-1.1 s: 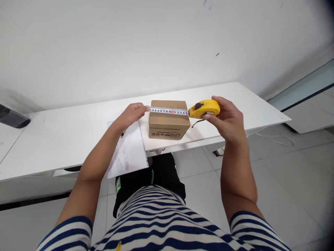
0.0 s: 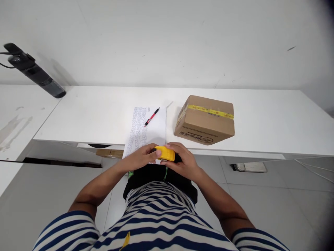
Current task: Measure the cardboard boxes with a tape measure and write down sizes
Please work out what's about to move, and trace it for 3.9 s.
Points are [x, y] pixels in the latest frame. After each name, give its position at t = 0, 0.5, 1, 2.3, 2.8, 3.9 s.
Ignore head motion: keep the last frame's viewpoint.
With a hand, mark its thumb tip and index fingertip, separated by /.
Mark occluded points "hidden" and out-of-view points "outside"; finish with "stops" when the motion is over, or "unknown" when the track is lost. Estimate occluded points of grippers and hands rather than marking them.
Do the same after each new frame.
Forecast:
yellow tape measure: [165, 153] [151, 146] [163, 138] [154, 129] [177, 141] [181, 149]
cardboard box with yellow tape: [205, 120] [228, 108] [238, 105] stops
red and black pen: [152, 116] [152, 116] [152, 116] [152, 116] [153, 101] [165, 104]
left hand: [164, 152]/[162, 154] [149, 143]/[151, 149] [153, 128]/[154, 145] [160, 131]/[155, 123] [178, 153]/[183, 137] [178, 161]/[189, 145]
right hand: [161, 164]/[163, 146] [185, 121]/[186, 113] [160, 145]/[161, 130] [162, 134]/[155, 125] [158, 102]/[156, 102] [154, 107]/[160, 113]

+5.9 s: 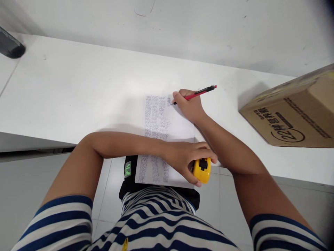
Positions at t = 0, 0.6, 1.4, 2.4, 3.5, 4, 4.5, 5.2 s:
yellow tape measure: [202, 169] [197, 167] [193, 151] outside outside outside [255, 165] [289, 171]
cardboard box with yellow tape: [295, 112] [295, 112] [277, 103] hidden hidden hidden hidden outside
red and black pen: [194, 95] [192, 101] [146, 95] stops
left hand: [199, 187]/[214, 166] [193, 188]/[211, 162] [192, 169]/[198, 145] unknown
right hand: [173, 94]/[179, 105] [175, 89]/[173, 93] [288, 114]/[304, 99] unknown

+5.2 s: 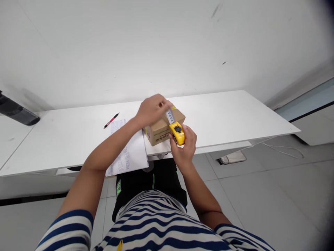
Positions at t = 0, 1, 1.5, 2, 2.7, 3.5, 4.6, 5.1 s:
yellow tape measure: [177, 132] [200, 140] [190, 140] [201, 110] [197, 111] [208, 98] [95, 189] [94, 189]
cardboard box with yellow tape: [162, 127] [166, 125] [168, 127] [168, 127] [168, 127] [179, 117] [182, 117] [182, 117]
red and black pen: [112, 120] [112, 120] [112, 120] [112, 120] [112, 120] [112, 120] [112, 120] [125, 127]
white paper with handwritten notes: [128, 148] [128, 148] [128, 148] [128, 148] [128, 148] [128, 148] [128, 148] [142, 161]
left hand: [172, 103]/[166, 109] [148, 134]/[148, 121] [174, 138]/[166, 148] [149, 115]/[141, 123] [156, 116]/[147, 125] [169, 105]/[161, 114] [89, 194]/[91, 176] [76, 197]/[95, 162]
right hand: [171, 136]/[183, 126] [202, 143]/[201, 130] [184, 153]/[193, 137] [197, 116]/[200, 99] [194, 118]/[195, 101] [202, 104]/[206, 90] [119, 122]/[114, 113] [128, 127]/[129, 125]

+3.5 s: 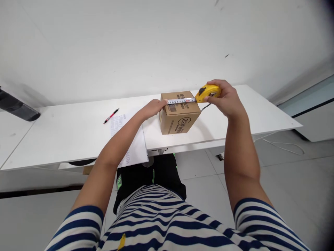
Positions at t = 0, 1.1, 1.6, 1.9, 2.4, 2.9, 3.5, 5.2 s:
yellow tape measure: [208, 93] [96, 183] [95, 182] [123, 114] [132, 112] [135, 113] stops
red and black pen: [111, 116] [111, 116] [126, 123] [152, 117] [152, 127] stops
white paper with handwritten notes: [130, 142] [130, 142] [141, 157] [140, 154] stops
left hand: [169, 101]/[161, 109] [90, 188]/[91, 171] [77, 190]/[96, 157] [115, 110]/[120, 112] [130, 108]/[126, 109] [135, 108]/[131, 109] [136, 108]/[131, 109] [137, 110]/[132, 108]
right hand: [202, 99]/[206, 85] [119, 119]/[114, 109] [128, 124]/[129, 122] [146, 113]/[148, 108] [138, 123]/[140, 125] [137, 128]/[148, 133] stops

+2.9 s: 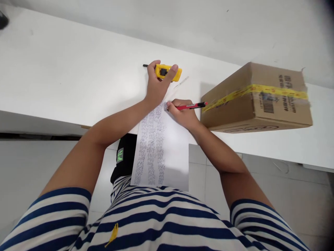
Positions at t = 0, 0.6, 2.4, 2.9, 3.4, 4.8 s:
yellow tape measure: [168, 73] [169, 74] [169, 74] [163, 69] [199, 79] outside
red and black pen: [187, 107] [187, 109] [187, 107] [180, 111] hidden hidden
left hand: [174, 63]/[163, 63] [176, 65]/[164, 63] [174, 68]/[164, 62] [177, 63]/[158, 52] [209, 51]/[186, 65] [250, 77]/[229, 89]
right hand: [165, 102]/[175, 114] [166, 103]/[179, 114] [166, 103]/[176, 114] [171, 99]/[169, 95] [192, 124]/[223, 85] outside

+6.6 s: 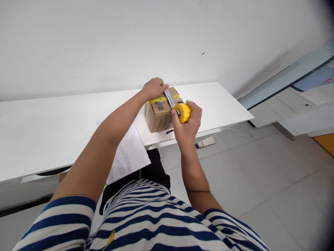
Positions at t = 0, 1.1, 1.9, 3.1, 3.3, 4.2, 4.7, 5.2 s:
yellow tape measure: [182, 113] [177, 129] [180, 100] [183, 99] [180, 118] [151, 121] [149, 119] [146, 116]
cardboard box with yellow tape: [161, 112] [152, 117] [178, 99] stops
red and black pen: hidden [108, 129] [108, 129] [108, 129] [108, 129] [109, 130] [116, 127] [134, 126]
white paper with handwritten notes: [125, 153] [125, 153] [125, 153] [125, 153] [125, 153] [128, 148] [129, 151] [133, 156]
left hand: [168, 84]/[161, 90] [131, 122]/[134, 116] [138, 101]/[129, 112] [139, 98]/[128, 107] [165, 114]/[154, 126] [109, 134]/[107, 137] [117, 133]/[115, 136] [114, 119]/[114, 118]
right hand: [174, 111]/[185, 100] [188, 115]/[173, 116] [203, 90]/[183, 89] [199, 85]/[186, 94] [203, 111]/[187, 112] [147, 103]/[149, 108] [135, 109]/[136, 105] [120, 124]/[119, 121]

